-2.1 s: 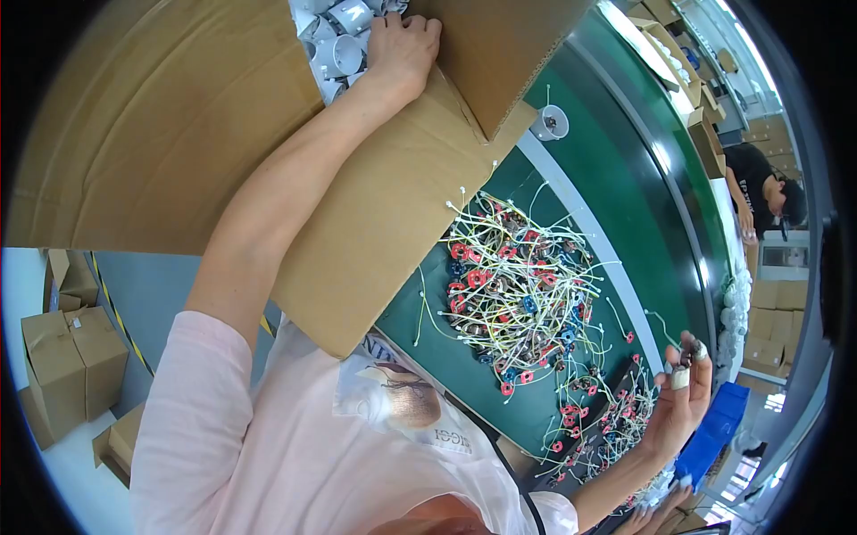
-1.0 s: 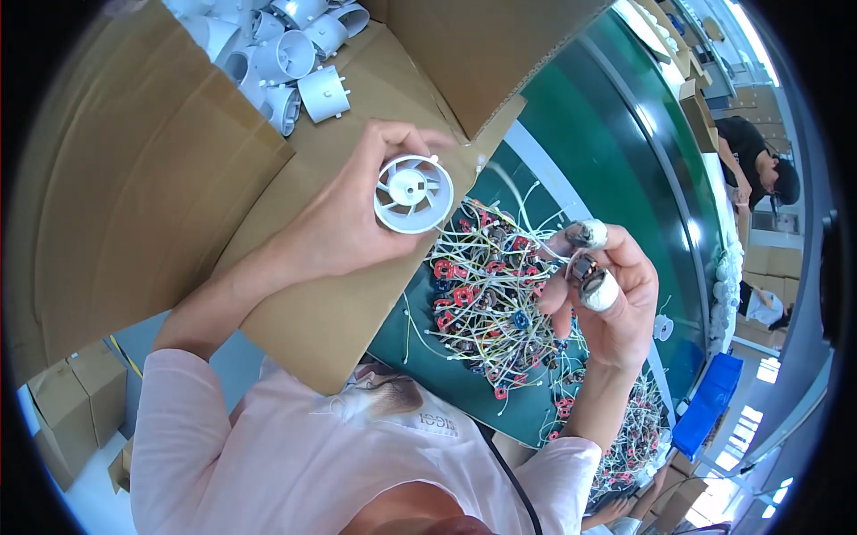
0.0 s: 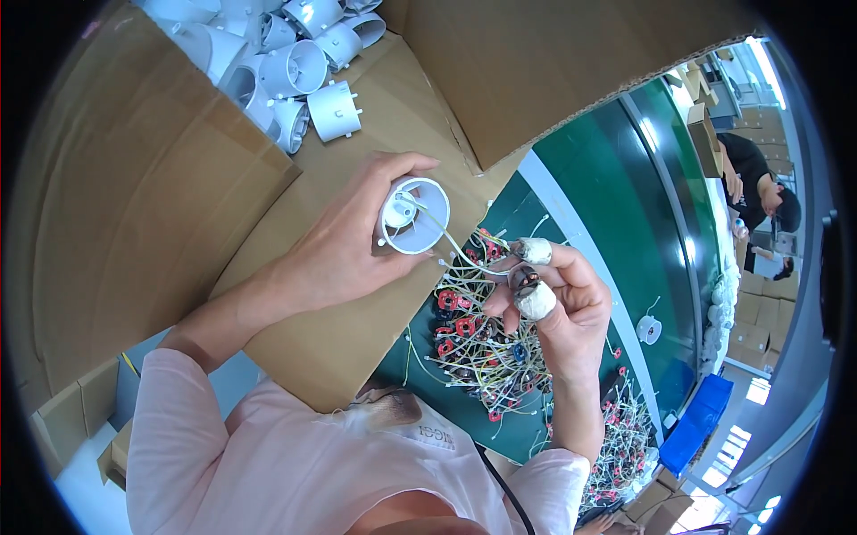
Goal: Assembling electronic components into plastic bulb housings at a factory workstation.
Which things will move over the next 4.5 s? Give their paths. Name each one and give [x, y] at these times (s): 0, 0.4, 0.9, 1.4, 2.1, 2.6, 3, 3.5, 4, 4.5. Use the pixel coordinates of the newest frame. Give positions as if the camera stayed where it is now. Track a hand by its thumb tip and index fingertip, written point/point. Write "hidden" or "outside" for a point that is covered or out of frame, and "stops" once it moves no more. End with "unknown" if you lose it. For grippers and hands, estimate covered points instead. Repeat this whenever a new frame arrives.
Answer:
white plastic housing: [412, 215] [415, 222] [429, 242] [435, 240] [433, 246] [463, 232] [599, 191] [589, 171] stops
small motor coil with wire: [524, 280] [525, 271] [471, 251] [451, 245] [437, 250] [473, 237] [605, 193] [594, 172] [594, 172] hidden
white plastic housing: [333, 111] [333, 111] [333, 111] [333, 111] [333, 111] [333, 111] [332, 91] [425, 204] [409, 193] [420, 219]
small motor coil with wire: hidden hidden hidden hidden hidden hidden hidden hidden [542, 292] [653, 306]
left hand: [422, 255]/[428, 165] [414, 245]/[421, 171] [420, 264]/[447, 202] [420, 259]/[447, 194] [427, 268]/[448, 197] [439, 252]/[460, 178] [337, 124]/[356, 93] [405, 226]/[450, 169] [372, 219]/[426, 184] [427, 275]/[444, 182]
right hand: [535, 291]/[521, 242] [547, 281]/[523, 238] [465, 269]/[472, 225] [455, 258]/[453, 225] [454, 251]/[453, 221] [488, 232]/[478, 206] [618, 198]/[618, 183] [485, 294]/[490, 276] [541, 320]/[539, 291] [643, 325]/[651, 264]

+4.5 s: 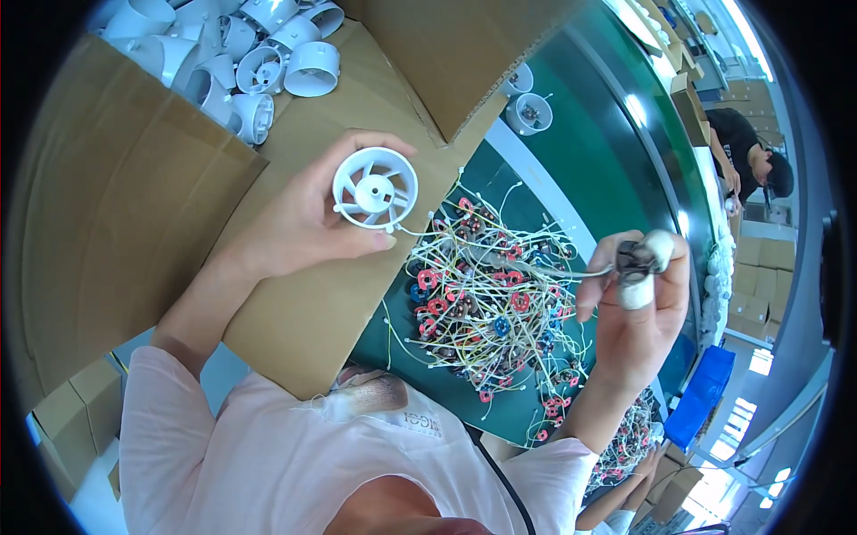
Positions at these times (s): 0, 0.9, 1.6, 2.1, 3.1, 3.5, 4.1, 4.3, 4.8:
white plastic housing: [375, 189] [371, 181] [374, 186] [372, 176] [391, 204] [379, 198] [384, 176] [436, 174] [565, 141]
small motor coil with wire: [633, 259] [534, 200] [516, 180] [517, 182] [397, 208] [384, 200] [388, 175] [454, 174] [570, 143]
white plastic housing: [311, 68] [311, 68] [311, 68] [311, 68] [311, 68] [311, 68] [311, 68] [311, 68] [342, 90]
left hand: [389, 246]/[402, 152] [375, 213]/[372, 123] [390, 222]/[372, 131] [390, 221]/[362, 131] [386, 228]/[405, 159] [389, 231]/[395, 156] [392, 213]/[394, 138] [387, 189]/[393, 111] [346, 97]/[360, 60]
right hand: [624, 281]/[627, 216] [574, 209]/[526, 175] [552, 185]/[516, 162] [540, 192]/[521, 181] [418, 222]/[412, 191] [420, 205]/[411, 179] [416, 187]/[412, 160] [468, 186]/[464, 165] [584, 201]/[586, 186]

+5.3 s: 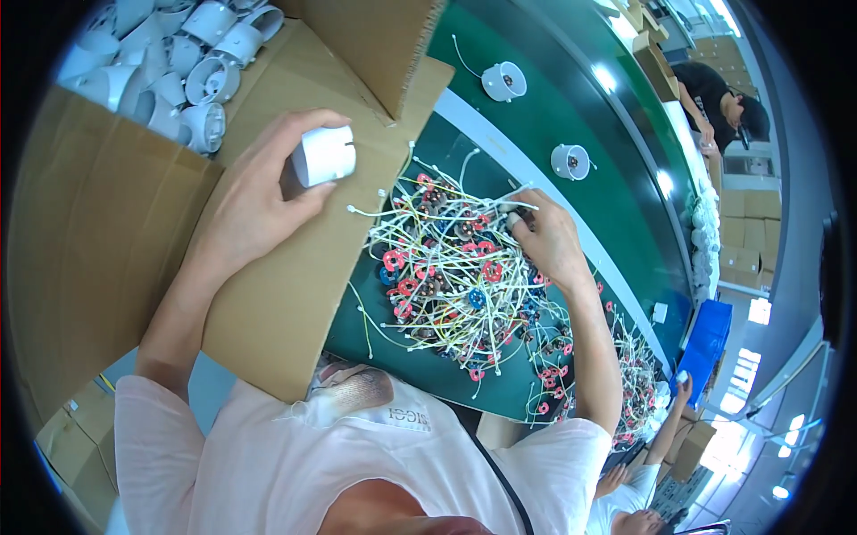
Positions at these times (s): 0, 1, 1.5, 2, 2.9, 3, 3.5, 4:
white plastic housing: [323, 155] [286, 149] [354, 173] [331, 176] [332, 173] [330, 169] [330, 160] [343, 196]
small motor coil with wire: [520, 214] [506, 163] [526, 174] [461, 117] [438, 121] [442, 132] [452, 213] [379, 184]
left hand: [326, 184]/[341, 122] [263, 174]/[281, 99] [349, 207]/[378, 140] [360, 216]/[343, 126] [378, 235]/[347, 123] [369, 222]/[346, 117] [352, 216]/[349, 112] [354, 213]/[356, 137]
right hand: [522, 218]/[522, 204] [563, 198]/[530, 136] [567, 192]/[535, 140] [515, 148]/[491, 94] [463, 144]/[473, 105] [457, 158]/[478, 125] [460, 224]/[473, 214] [407, 194]/[397, 156]

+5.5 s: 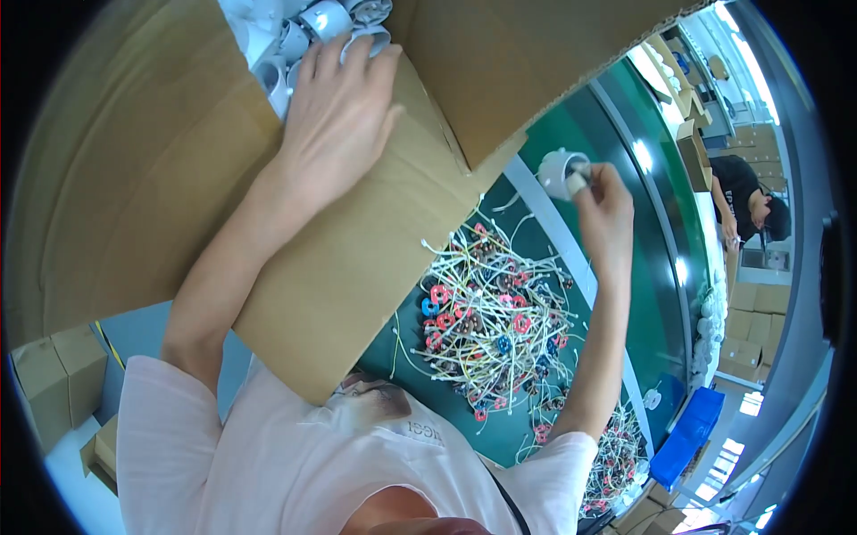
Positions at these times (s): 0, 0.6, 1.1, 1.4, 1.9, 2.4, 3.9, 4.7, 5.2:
white plastic housing: [562, 174] [551, 151] [551, 151] [551, 151] hidden hidden hidden hidden hidden
small motor coil with wire: [573, 175] [555, 151] [555, 151] [555, 151] hidden hidden hidden hidden hidden
white plastic housing: hidden [414, 119] [423, 173] [432, 179] [436, 225] [422, 230] [434, 221] [446, 221] [571, 176]
small motor coil with wire: hidden [591, 286] [571, 287] [578, 292] [620, 340] [562, 233] [443, 216] [449, 220] [578, 172]
white plastic housing: hidden hidden [343, 103] [343, 103] [343, 103] [343, 103] [343, 103] [343, 103] [350, 78]
left hand: [390, 95]/[397, 50] [398, 122]/[420, 100] [402, 203]/[414, 179] [413, 211]/[430, 161] [414, 258]/[447, 187] [414, 283]/[447, 199] [426, 260]/[452, 190] [429, 260]/[457, 192] [335, 108]/[351, 83]
right hand: [577, 185]/[578, 178] [580, 280]/[579, 270] [559, 290]/[572, 277] [566, 303]/[578, 291] [618, 350]/[639, 329] [559, 269]/[586, 229] [454, 255]/[447, 217] [450, 241]/[452, 215] [586, 177]/[588, 163]

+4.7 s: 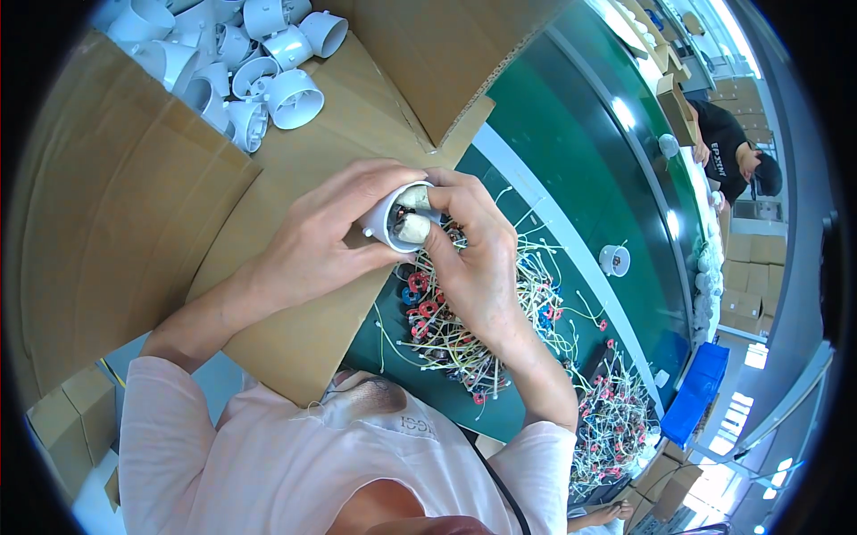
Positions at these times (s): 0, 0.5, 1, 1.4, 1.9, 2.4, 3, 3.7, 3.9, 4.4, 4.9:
white plastic housing: [400, 217] [548, 143] [528, 117] [528, 117] [528, 117] hidden hidden hidden hidden hidden hidden
small motor coil with wire: [402, 215] [556, 139] [532, 117] [532, 117] hidden hidden hidden hidden hidden hidden hidden
white plastic housing: [295, 99] [303, 72] [356, 155] [392, 207] [380, 198] [382, 203] [361, 188] [370, 177] [368, 185] [389, 210] [385, 209]
small motor coil with wire: hidden hidden hidden [547, 277] [553, 290] [618, 277] [527, 218] [498, 221] [500, 220] [418, 200] [388, 208]
white plastic housing: [254, 78] [254, 78] [312, 102] [278, 126] stops
left hand: [403, 250]/[421, 177] [292, 105]/[305, 77] [346, 189]/[358, 157] [380, 234]/[400, 172] [380, 232]/[393, 157] [372, 242]/[402, 165] [377, 226]/[366, 122] [374, 227]/[375, 124] [379, 223]/[371, 136] [384, 239]/[399, 165] [384, 233]/[394, 156]
right hand: [424, 227]/[422, 200] [566, 143]/[567, 128] [467, 213]/[461, 198] [551, 284]/[548, 261] [564, 309]/[568, 280] [618, 292]/[623, 245] [538, 252]/[556, 194] [508, 257]/[532, 203] [502, 248]/[529, 204] [424, 222]/[414, 189] [416, 222]/[398, 190]

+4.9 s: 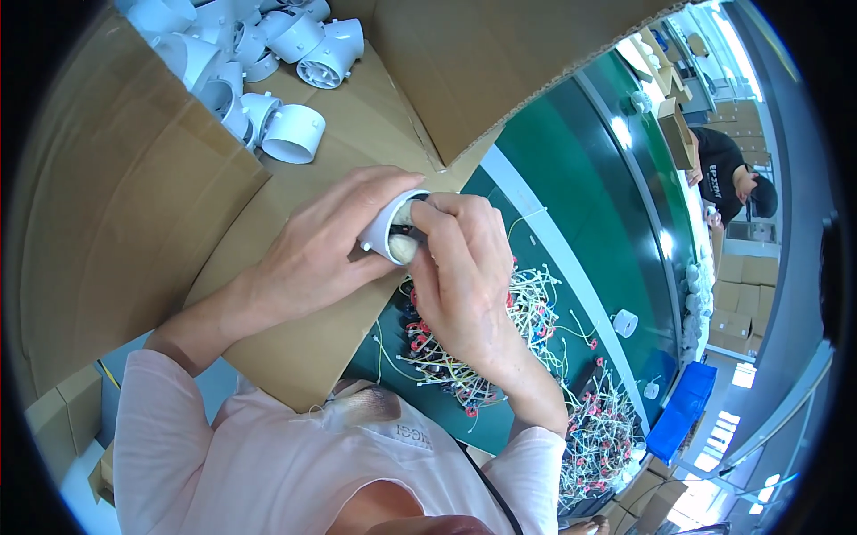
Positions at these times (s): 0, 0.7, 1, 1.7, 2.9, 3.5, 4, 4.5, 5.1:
white plastic housing: [398, 227] [396, 222] [395, 220] [544, 148] hidden hidden hidden hidden hidden
small motor coil with wire: [406, 231] [393, 229] [397, 219] [549, 148] hidden hidden hidden hidden hidden
white plastic housing: [292, 134] [292, 134] [292, 134] [368, 164] [402, 217] [407, 223] [405, 223] [415, 228] [413, 228]
small motor coil with wire: hidden hidden hidden hidden [571, 197] [531, 157] [475, 237] [427, 235] [413, 231]
right hand: [428, 243]/[416, 212] [421, 242]/[420, 217] [420, 234]/[417, 210] [506, 193]/[501, 187] [589, 218]/[578, 165] [547, 176]/[544, 132] [482, 243]/[470, 214] [444, 249]/[442, 218] [443, 241]/[443, 213]

